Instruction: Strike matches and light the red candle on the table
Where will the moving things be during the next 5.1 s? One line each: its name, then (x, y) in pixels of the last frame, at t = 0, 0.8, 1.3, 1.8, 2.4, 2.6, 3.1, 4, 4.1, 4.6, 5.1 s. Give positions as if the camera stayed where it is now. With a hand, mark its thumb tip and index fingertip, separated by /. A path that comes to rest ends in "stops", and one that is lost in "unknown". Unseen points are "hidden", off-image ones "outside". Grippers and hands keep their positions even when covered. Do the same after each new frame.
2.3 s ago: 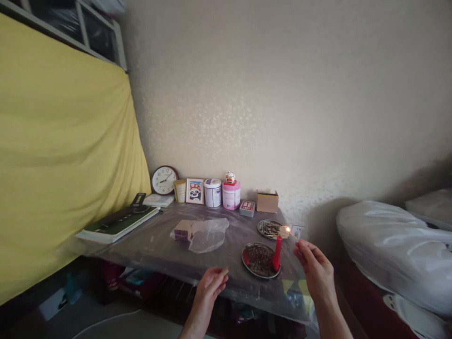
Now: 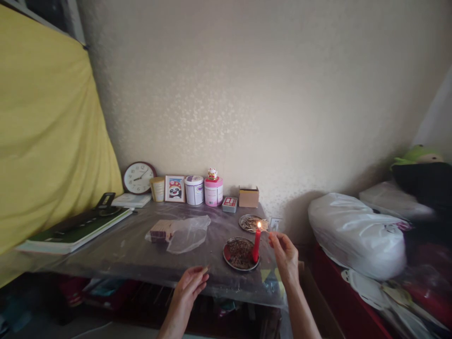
wooden matchstick: (266, 231) (265, 229) (265, 230) (264, 231) (265, 231) (265, 231) (265, 231) (290, 237) (288, 240) (292, 233) (287, 244)
right hand: (272, 234)/(270, 237) (271, 234)/(270, 236) (272, 234)/(270, 236) (271, 234)/(269, 237) (271, 234)/(269, 237) (271, 234)/(269, 237) (272, 234)/(269, 237) (299, 240)/(298, 242) (294, 243)/(295, 244) (297, 241)/(295, 241) (292, 246)/(293, 246)

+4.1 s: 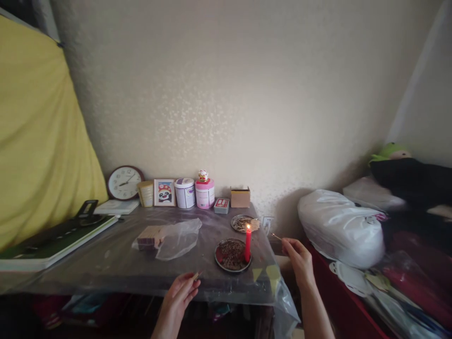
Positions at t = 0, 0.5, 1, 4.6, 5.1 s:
right hand: (283, 240)/(284, 241) (285, 238)/(284, 238) (281, 243)/(282, 243) (263, 215)/(263, 216) (243, 266)/(239, 273)

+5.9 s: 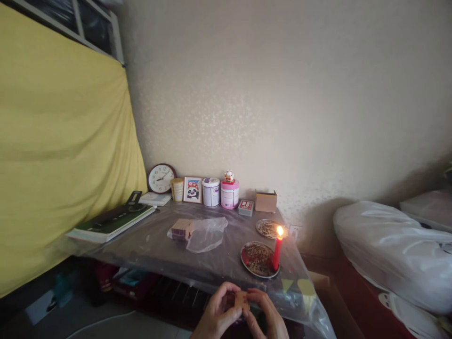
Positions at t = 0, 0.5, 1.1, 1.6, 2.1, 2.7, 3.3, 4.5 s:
left hand: (243, 308)/(241, 297) (243, 308)/(241, 297) (244, 311)/(242, 298) (243, 313)/(243, 298) (242, 313)/(243, 297) (241, 315)/(243, 297) stops

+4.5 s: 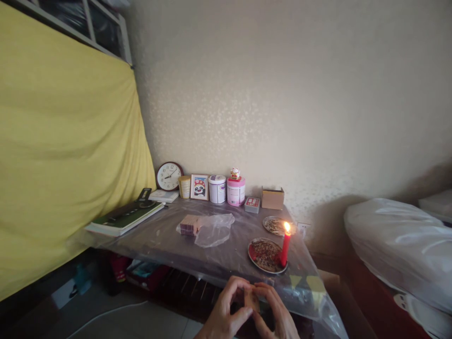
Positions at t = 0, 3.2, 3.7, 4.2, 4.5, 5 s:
small brown matchbox: (251, 298) hidden hidden (245, 289) (246, 288) (247, 286)

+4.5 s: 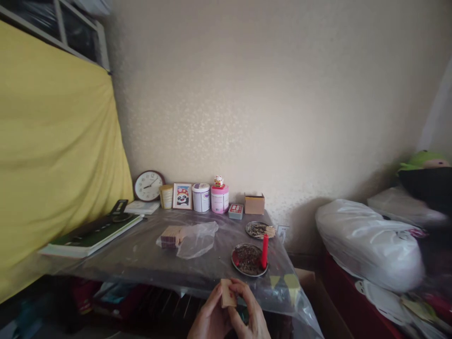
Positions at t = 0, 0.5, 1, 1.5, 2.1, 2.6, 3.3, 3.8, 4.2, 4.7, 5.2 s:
small brown matchbox: (228, 293) (230, 291) (231, 290) (230, 290) (235, 309) (234, 311) (230, 322) (230, 326) (230, 326) (231, 325) (229, 314)
left hand: (222, 286)/(231, 284) (223, 286)/(233, 281) (223, 285)/(234, 278) (223, 285)/(233, 279) (229, 297)/(240, 296) (229, 298)/(240, 299) (230, 305)/(239, 312) (231, 308)/(241, 317) (229, 310)/(240, 310) (230, 309)/(238, 306) (228, 301)/(236, 292)
right hand: (233, 308)/(230, 290) (232, 302)/(231, 283) (233, 299)/(231, 281) (231, 301)/(231, 280) (243, 290)/(240, 296) (243, 293)/(241, 296) (244, 313)/(239, 316) (246, 316)/(241, 322) (244, 313)/(242, 322) (244, 312)/(243, 322) (243, 299)/(241, 299)

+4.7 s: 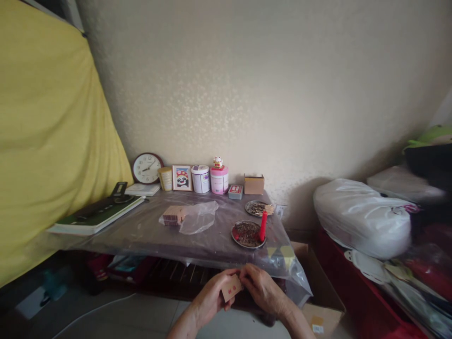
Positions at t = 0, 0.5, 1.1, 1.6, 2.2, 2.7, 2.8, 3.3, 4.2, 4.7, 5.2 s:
small brown matchbox: (232, 287) (230, 278) (235, 281) (232, 278) (228, 266) (230, 267) (233, 264) stops
left hand: (231, 274)/(238, 272) (229, 268)/(237, 261) (234, 275)/(238, 263) (230, 273)/(234, 258) (226, 263)/(226, 249) (227, 267)/(228, 251) (227, 267)/(229, 249) (232, 277)/(233, 252) (232, 273)/(233, 255) stops
right hand: (244, 277)/(243, 284) (242, 266)/(241, 266) (245, 265)/(247, 270) (256, 254)/(258, 259) (237, 279)/(239, 255) (235, 281)/(237, 255) (238, 277)/(240, 252) (241, 274)/(242, 252) (240, 272)/(240, 257) stops

